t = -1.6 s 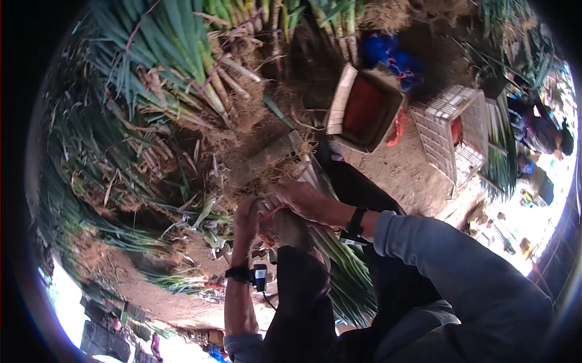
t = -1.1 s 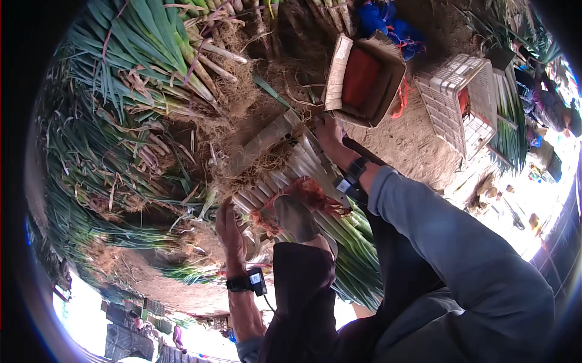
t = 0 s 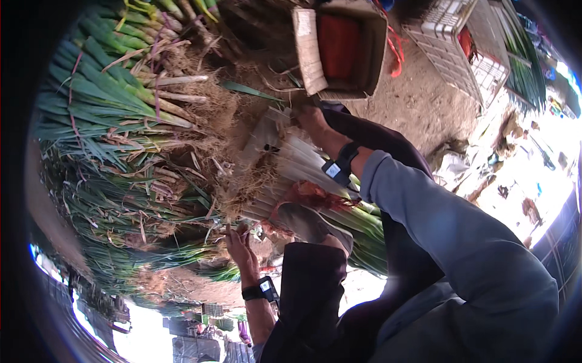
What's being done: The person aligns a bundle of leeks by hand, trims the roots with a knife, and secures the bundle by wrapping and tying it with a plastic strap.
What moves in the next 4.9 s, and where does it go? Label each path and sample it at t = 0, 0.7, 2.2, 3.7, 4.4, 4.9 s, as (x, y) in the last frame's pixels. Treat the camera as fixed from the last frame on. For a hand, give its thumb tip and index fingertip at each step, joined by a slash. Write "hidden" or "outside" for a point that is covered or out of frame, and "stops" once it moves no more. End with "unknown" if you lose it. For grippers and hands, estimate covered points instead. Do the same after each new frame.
left hand: (230, 231)/(231, 222) (222, 227)/(225, 221) (302, 189)/(302, 180) (302, 184)/(300, 177) (306, 219)/(302, 207) (314, 212)/(304, 196)
right hand: (290, 119)/(291, 118) (307, 117)/(302, 116) (310, 138)/(312, 137) (291, 159)/(286, 156) (284, 152)/(283, 145) (287, 150)/(287, 144)

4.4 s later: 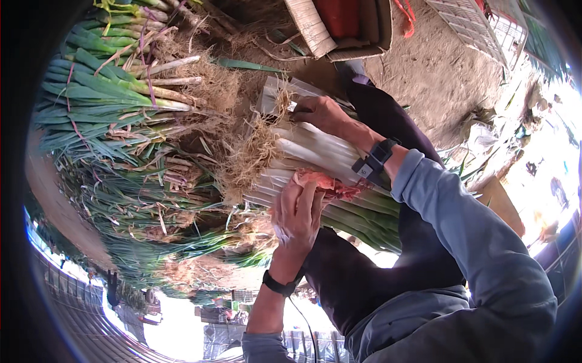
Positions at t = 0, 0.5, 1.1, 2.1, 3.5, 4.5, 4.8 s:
purple-pink plastic strap: hidden hidden (331, 142) (306, 103) (402, 75) (393, 59) (411, 38)
thin dark red plastic strap: hidden hidden hidden hidden outside (459, 93) (467, 96)
left hand: (319, 192)/(312, 178) (331, 184)/(316, 165) (334, 160)/(334, 143) (119, 162)/(119, 146) (407, 36)/(404, 38) (357, 0)/outside outside
right hand: (293, 119)/(293, 112) (297, 116)/(298, 111) (315, 158)/(309, 147) (442, 101)/(442, 97) outside (474, 123)/(472, 105) (489, 116)/(489, 99)

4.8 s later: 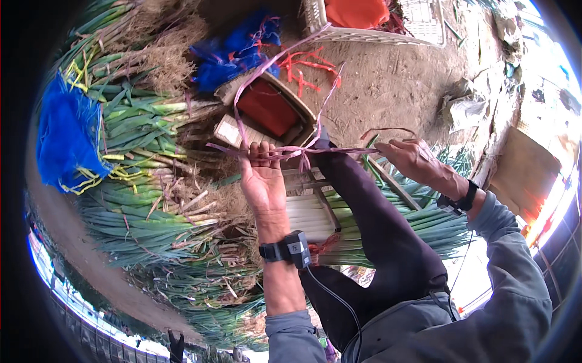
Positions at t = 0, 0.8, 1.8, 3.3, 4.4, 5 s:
purple-pink plastic strap: (296, 151) (313, 169) (307, 157) (336, 101) stops
thin dark red plastic strap: (387, 131) outside (440, 11) stops
long salmon-red plastic strap: hidden hidden (345, 21) (285, 233) (296, 170) (333, 120)
left hand: (237, 158)/(247, 145) (288, 129)/(295, 122) (294, 112)/(298, 107) (203, 294)/(201, 287) (202, 274)/(203, 267) (240, 233)/(227, 217)
right hand: (390, 157)/(380, 146) (447, 11)/(449, 5) (358, 25)/(358, 33) (370, 182)/(361, 177) (450, 91)/(452, 94) (442, 107)/(444, 108)

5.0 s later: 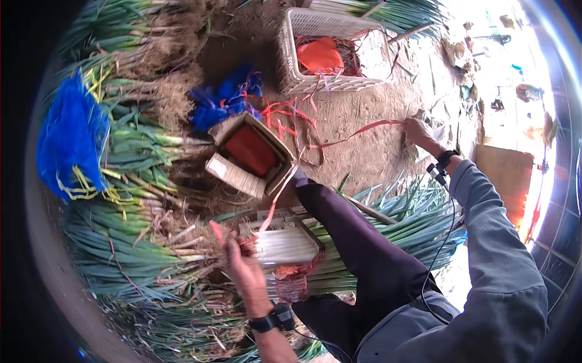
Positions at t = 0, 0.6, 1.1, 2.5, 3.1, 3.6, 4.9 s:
long salmon-red plastic strap: (309, 150) (386, 116) (350, 124) (344, 119) stops
red plastic strap: hidden hidden hidden (393, 36) outside (307, 136) (262, 278)
left hand: (230, 239)/(218, 230) (393, 151)/(397, 154) (390, 157)/(388, 155) (339, 150)/(336, 150) (329, 153)/(328, 155) (284, 155)/(313, 139) (266, 282)/(266, 278)
right hand: (402, 126)/(404, 127) (435, 66)/(428, 61) (367, 67)/(368, 69) (389, 16)/(391, 9) outside (353, 145)/(336, 141) (253, 185)/(248, 186)

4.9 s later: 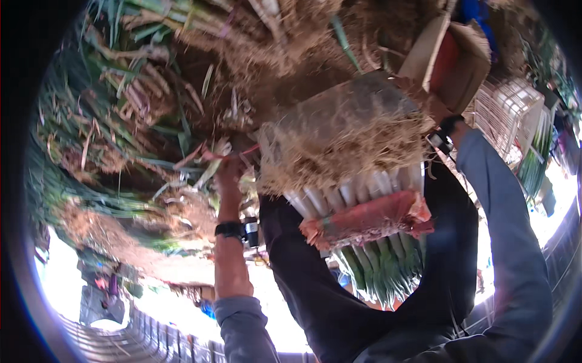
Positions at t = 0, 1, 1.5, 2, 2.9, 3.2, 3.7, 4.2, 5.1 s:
red plastic strap: (238, 152) (234, 154) (375, 133) (368, 118) (263, 209) (271, 214) (408, 188) (375, 180) (352, 153)
left hand: (232, 162)/(236, 157) (250, 178)/(247, 165) (258, 201)/(259, 190) (258, 203)/(257, 193) (256, 210)/(256, 208) (265, 229)/(264, 223) (340, 220)/(344, 208) (343, 200)/(354, 185) (349, 163)/(350, 160)
right hand: (385, 80)/(376, 73) (395, 141)/(397, 136) (422, 148)/(410, 152) (415, 118)/(402, 118) (413, 149)/(409, 157) (433, 166)/(423, 171) (418, 211)/(416, 214) (353, 221)/(351, 210) (378, 205)/(388, 182)

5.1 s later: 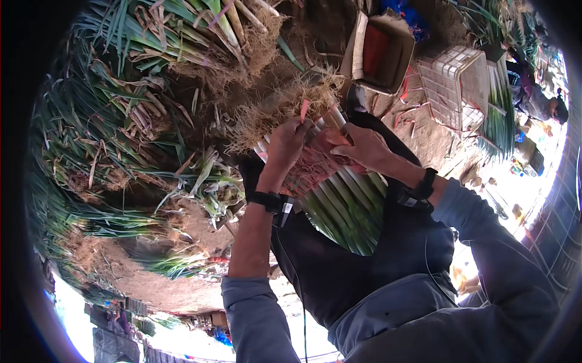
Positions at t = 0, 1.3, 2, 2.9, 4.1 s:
red plastic strap: (307, 116) (315, 112) (309, 121) (310, 129) (307, 121)
left hand: (307, 124)/(308, 123) (298, 130)/(284, 138) (306, 128)/(298, 151) (307, 129)/(313, 123) (301, 130)/(300, 131)
right hand: (335, 152)/(342, 136) (325, 141)/(326, 131) (330, 136)/(335, 125) (322, 133)/(317, 146) (315, 129)/(309, 134)

